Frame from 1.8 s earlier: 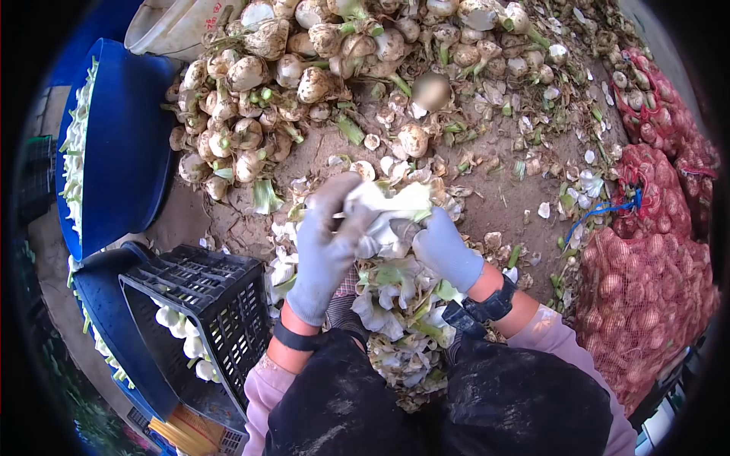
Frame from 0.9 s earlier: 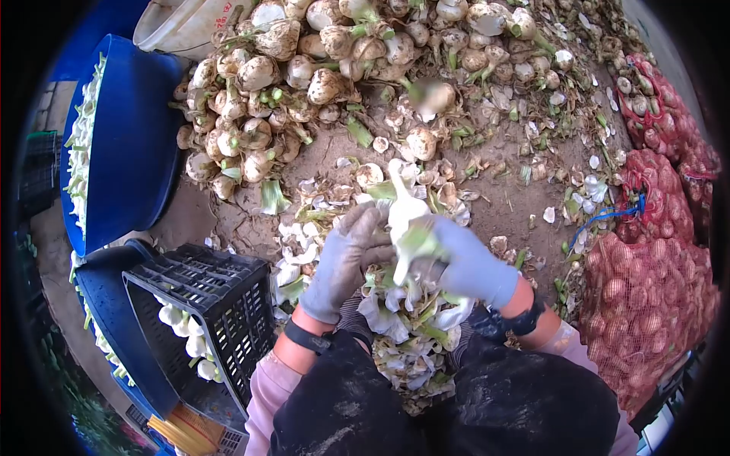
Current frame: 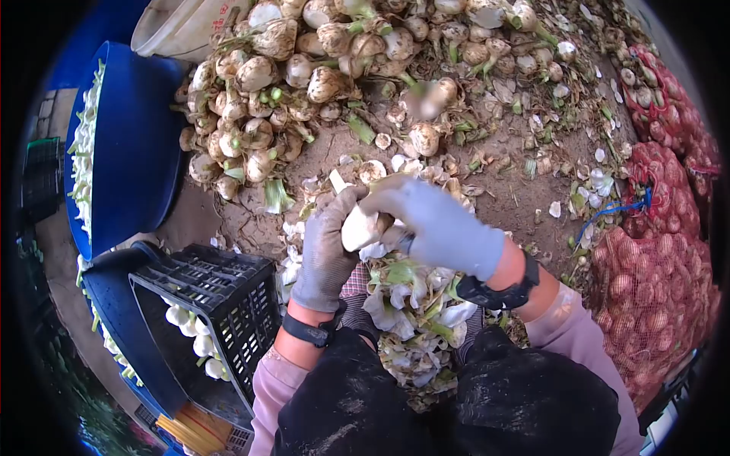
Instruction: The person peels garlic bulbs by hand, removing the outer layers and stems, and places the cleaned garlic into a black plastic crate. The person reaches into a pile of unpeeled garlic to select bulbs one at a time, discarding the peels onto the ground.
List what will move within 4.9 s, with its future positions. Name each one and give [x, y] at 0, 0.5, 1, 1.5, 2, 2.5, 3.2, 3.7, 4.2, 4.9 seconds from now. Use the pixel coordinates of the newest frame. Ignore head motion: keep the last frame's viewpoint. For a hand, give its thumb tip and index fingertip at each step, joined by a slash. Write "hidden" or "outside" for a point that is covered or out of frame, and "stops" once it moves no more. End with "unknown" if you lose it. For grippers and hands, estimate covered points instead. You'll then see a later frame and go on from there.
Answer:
large garlic bulb with stem: [360, 228] [345, 216] [324, 210] [203, 289] hidden hidden hidden hidden hidden hidden
round garlic bulb with short stem: [424, 138] [424, 138] [424, 138] [424, 138] [382, 198] [386, 224] [377, 209] [307, 199] [348, 217] [158, 256]
small dark-handled knife: [404, 243] [409, 269] [415, 245] [412, 182] hidden hidden hidden hidden [383, 223] hidden
left hand: [359, 206]/[364, 194] [329, 193]/[345, 189] [284, 194]/[304, 176] [188, 292]/[191, 276] [374, 213]/[366, 177] [400, 241]/[385, 194] [362, 190]/[355, 168] [270, 187]/[293, 170] [363, 217]/[366, 195] [140, 290]/[146, 256]
right hand: [384, 230]/[368, 207] [396, 272]/[380, 263] [394, 238]/[395, 227] [414, 176]/[402, 162] [367, 225]/[348, 185] [406, 208]/[404, 228] [395, 236]/[388, 226] [450, 286]/[438, 280] [379, 213]/[381, 203] [453, 181]/[454, 162]

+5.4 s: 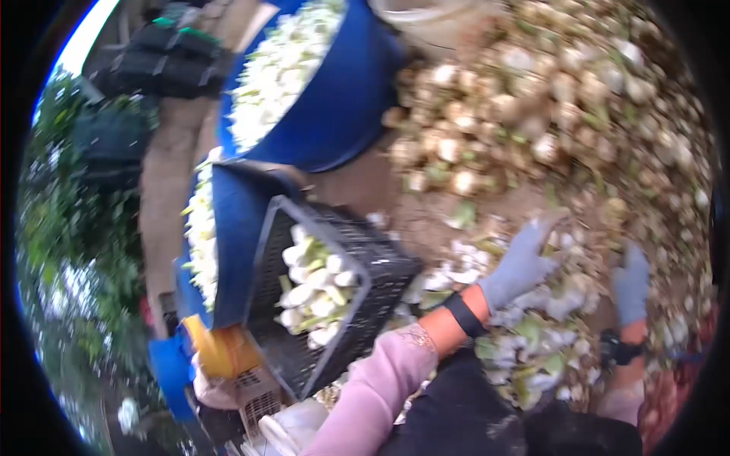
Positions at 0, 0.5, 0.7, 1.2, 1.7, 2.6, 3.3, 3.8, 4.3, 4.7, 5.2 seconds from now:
garlic bulb with green stem: [615, 210] [602, 226] [598, 229] [564, 269] [562, 267] [545, 276] [544, 274] [521, 248] [535, 257] [304, 291] hidden
left hand: [560, 249]/[559, 210] [551, 331]/[557, 322] [573, 260]/[580, 223] [572, 297]/[578, 246] [572, 281]/[574, 240] [553, 285]/[548, 259] [563, 286]/[563, 279] [544, 256]/[538, 230] [549, 257]/[559, 237] [275, 285]/[275, 271] [557, 245]/[560, 199]
right hand: [614, 255]/[616, 239] [617, 241]/[609, 231] [609, 236]/[603, 230] [585, 266]/[577, 281] [575, 282]/[577, 277] [558, 297]/[560, 284] [561, 307]/[561, 287] [535, 366]/[530, 355] [549, 284]/[548, 279] [577, 202]/[581, 178] [583, 218]/[578, 199]

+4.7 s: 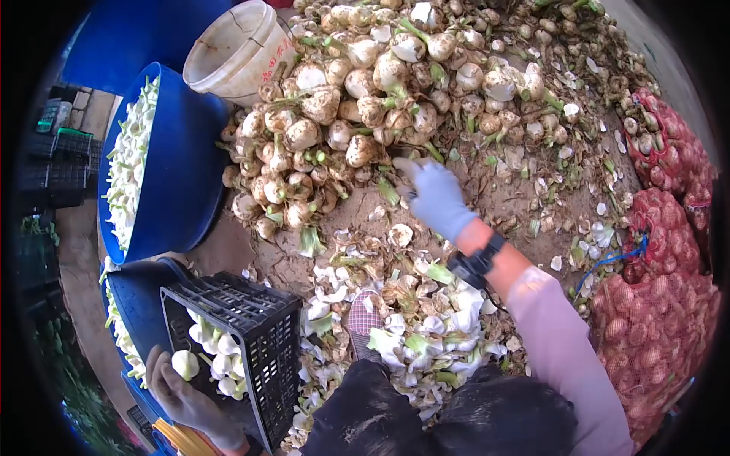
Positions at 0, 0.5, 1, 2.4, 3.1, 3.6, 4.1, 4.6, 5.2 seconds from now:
dirty garlic bulb with long stem: hidden [370, 226] [396, 262] [411, 250] [379, 254] [393, 250] [408, 265] [406, 276] [405, 272]
left hand: [166, 366]/[164, 356] [385, 241]/[370, 198] [409, 274]/[398, 233] [391, 239]/[386, 225] [405, 274]/[381, 223] [417, 268]/[391, 226] [418, 290]/[409, 235] [417, 294]/[410, 252] [420, 287]/[409, 248]
right hand: [405, 187]/[401, 162] [400, 205]/[388, 190] [414, 257]/[413, 272] [425, 261]/[425, 254] [434, 262]/[441, 229] [421, 252]/[421, 235] [458, 231]/[451, 221] [441, 284]/[426, 263] [433, 280]/[431, 266]

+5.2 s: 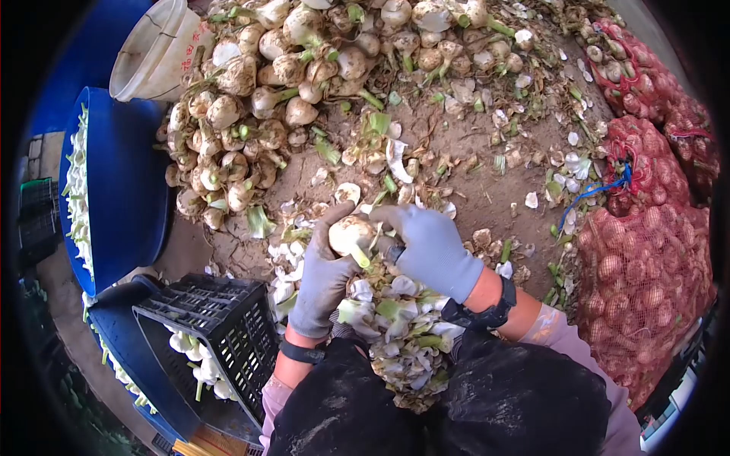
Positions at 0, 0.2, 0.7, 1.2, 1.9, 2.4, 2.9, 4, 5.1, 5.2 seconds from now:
dirty garlic bulb with long stem: [351, 235] [358, 238] [355, 238] [375, 239] [192, 206] hidden hidden hidden hidden hidden
small brownish garlic bulb: [484, 60] [484, 60] [484, 60] [484, 60] [484, 60] [485, 67] [389, 206] [321, 198] hidden hidden
small garlic bulb with thin stem: [513, 63] [513, 63] [513, 63] [513, 63] [513, 63] [513, 63] [513, 63] [513, 63] [391, 218] [386, 220]
left hand: [371, 249]/[352, 207] [375, 254]/[360, 209] [374, 250]/[357, 213] [395, 265]/[373, 210] [188, 221]/[203, 182] [356, 172]/[350, 146] [401, 223]/[391, 179] [324, 177]/[331, 165] [407, 231]/[396, 194] [399, 231]/[392, 193]
right hand: [384, 239]/[379, 223] [393, 240]/[390, 229] [394, 240]/[392, 228] [400, 226]/[386, 205] [436, 205]/[425, 179] [499, 75]/[493, 68] [399, 191]/[403, 210] [431, 208]/[427, 189] [405, 206]/[401, 218] [409, 211]/[401, 221]

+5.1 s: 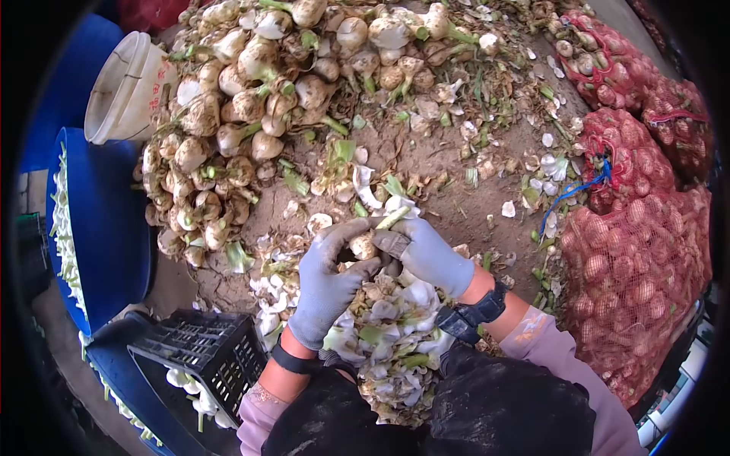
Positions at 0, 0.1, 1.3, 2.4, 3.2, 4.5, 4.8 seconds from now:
small garlic bulb with thin stem: [364, 245] [359, 248] [339, 242] [91, 262] hidden hidden hidden
small tapered garlic bulb: hidden hidden hidden hidden [358, 244] [341, 246] [341, 248]
left hand: [376, 261]/[362, 225] [369, 262]/[357, 226] [339, 249]/[320, 219] [107, 275]/[104, 240] [370, 257]/[347, 214] [354, 259]/[321, 210] [356, 263]/[336, 219]
right hand: [372, 237]/[371, 248] [376, 243]/[370, 252] [354, 261]/[351, 254] [416, 193]/[407, 173] [377, 235]/[358, 211] [359, 240]/[346, 225] [353, 241]/[348, 252]

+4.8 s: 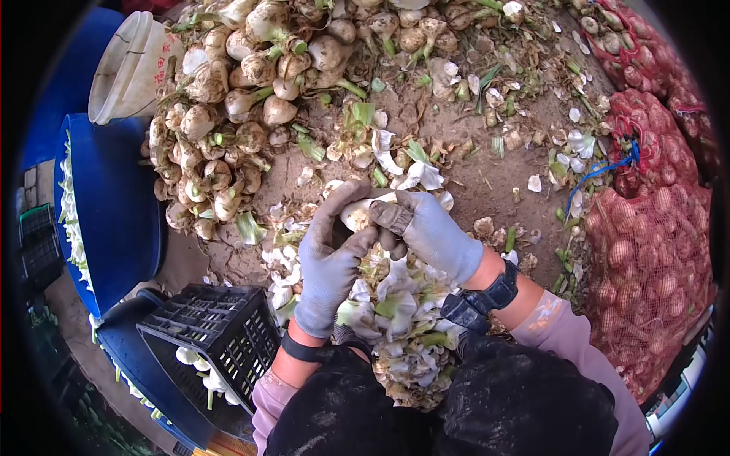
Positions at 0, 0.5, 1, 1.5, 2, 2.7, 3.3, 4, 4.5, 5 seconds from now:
small tapered garlic bulb: [358, 215] [355, 215] [353, 215] [341, 221] [372, 235] [376, 222] [378, 212] [374, 227] hidden hidden
small muddy garlic bulb: [446, 42] [446, 42] [446, 42] [446, 42] [446, 42] [446, 42] [446, 42] [446, 42] [454, 34] [409, 105]
small dark-handled knife: hidden [394, 231] hidden hidden hidden [465, 200] [437, 216] [399, 238] [459, 57] hidden
left hand: [375, 232]/[353, 183] [341, 215]/[348, 183] [333, 203]/[333, 187] [357, 235]/[347, 197] [378, 255]/[357, 195] [373, 238]/[367, 214] [394, 225]/[373, 195] [388, 245]/[386, 222] [114, 249]/[131, 187] [390, 184]/[380, 148]
right hand: [373, 208]/[366, 220] [383, 220]/[380, 199] [379, 213]/[373, 218] [381, 224]/[383, 215] [384, 217]/[362, 200] [459, 198]/[446, 169] [403, 200]/[389, 196] [400, 219]/[391, 202] [460, 61]/[449, 36] [429, 120]/[427, 92]

